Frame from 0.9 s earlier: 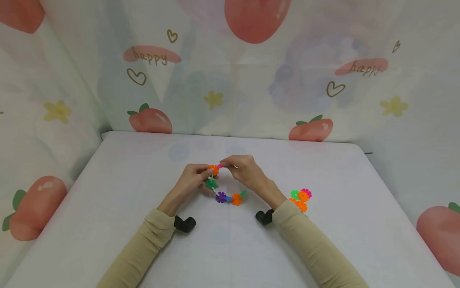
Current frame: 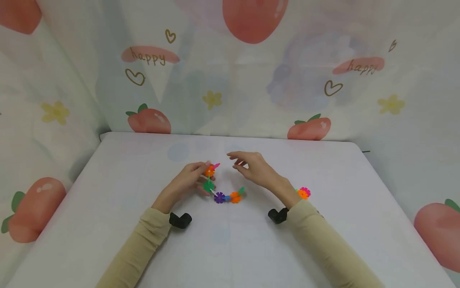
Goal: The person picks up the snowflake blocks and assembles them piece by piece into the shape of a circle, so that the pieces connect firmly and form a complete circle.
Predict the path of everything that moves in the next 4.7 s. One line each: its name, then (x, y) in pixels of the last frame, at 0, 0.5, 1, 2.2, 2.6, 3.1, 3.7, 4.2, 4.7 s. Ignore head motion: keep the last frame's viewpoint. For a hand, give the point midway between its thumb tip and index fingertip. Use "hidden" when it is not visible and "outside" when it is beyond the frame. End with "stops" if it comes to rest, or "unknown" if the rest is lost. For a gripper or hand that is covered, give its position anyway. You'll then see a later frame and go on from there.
orange snowflake block: (293, 201) (293, 201) (293, 202) (240, 170) (224, 164) (219, 166) (219, 167) (213, 163) (212, 165)
right hand: (238, 163) (276, 180) (301, 198) (249, 169) (233, 162) (227, 162) (226, 164) (248, 162) (287, 181)

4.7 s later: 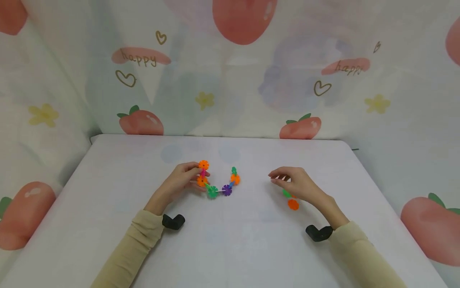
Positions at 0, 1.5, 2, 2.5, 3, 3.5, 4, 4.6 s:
multicolored snowflake block chain: (219, 188) (216, 194) (217, 194) (217, 196) stops
pink snowflake block: (203, 173) (203, 176) (203, 176) (205, 177) (204, 177) (201, 187) stops
orange snowflake block: (204, 165) (206, 169) (207, 169) (208, 171) (208, 170) (202, 181) stops
orange snowflake block: hidden (242, 172) (219, 168) (217, 168) (216, 167) (207, 175) stops
light green snowflake block: (287, 194) (287, 194) (287, 194) (287, 194) (287, 194) (287, 194) (287, 194) (270, 180)
left hand: (212, 168) (213, 172) (215, 171) stops
right hand: (279, 179) (250, 171) (230, 169) (226, 169) (224, 168) (257, 173) (292, 186) (279, 181)

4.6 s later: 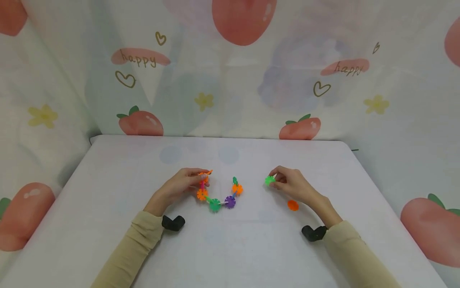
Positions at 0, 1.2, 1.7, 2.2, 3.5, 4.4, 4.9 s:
pink snowflake block: (203, 186) (205, 186) (205, 187) (200, 188) (196, 192) (199, 193) (200, 193)
orange snowflake block: (205, 181) (207, 178) (207, 179) (201, 180) (195, 184) (198, 185) (199, 185)
light green snowflake block: (270, 181) (219, 170) (218, 170) (212, 169) (206, 172) stops
orange snowflake block: (293, 206) (293, 206) (293, 206) (293, 206) (276, 195) (223, 170) (218, 170)
right hand: (278, 182) (228, 167) (226, 167) (248, 169) (283, 192) (233, 173) (227, 172)

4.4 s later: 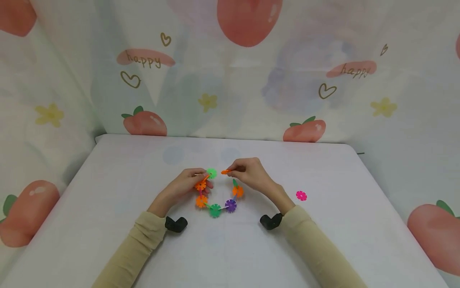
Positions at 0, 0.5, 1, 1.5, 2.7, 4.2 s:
light green snowflake block: (211, 174) (212, 173) (211, 171) (209, 176) (207, 182) (207, 183)
orange snowflake block: (226, 172) (221, 172) (219, 169) (216, 175) (214, 179) (214, 179)
pink snowflake block: (301, 196) (301, 196) (301, 196) hidden (298, 194) (224, 176)
right hand: (236, 174) (230, 174) (228, 171) (255, 170) (305, 194) (233, 174)

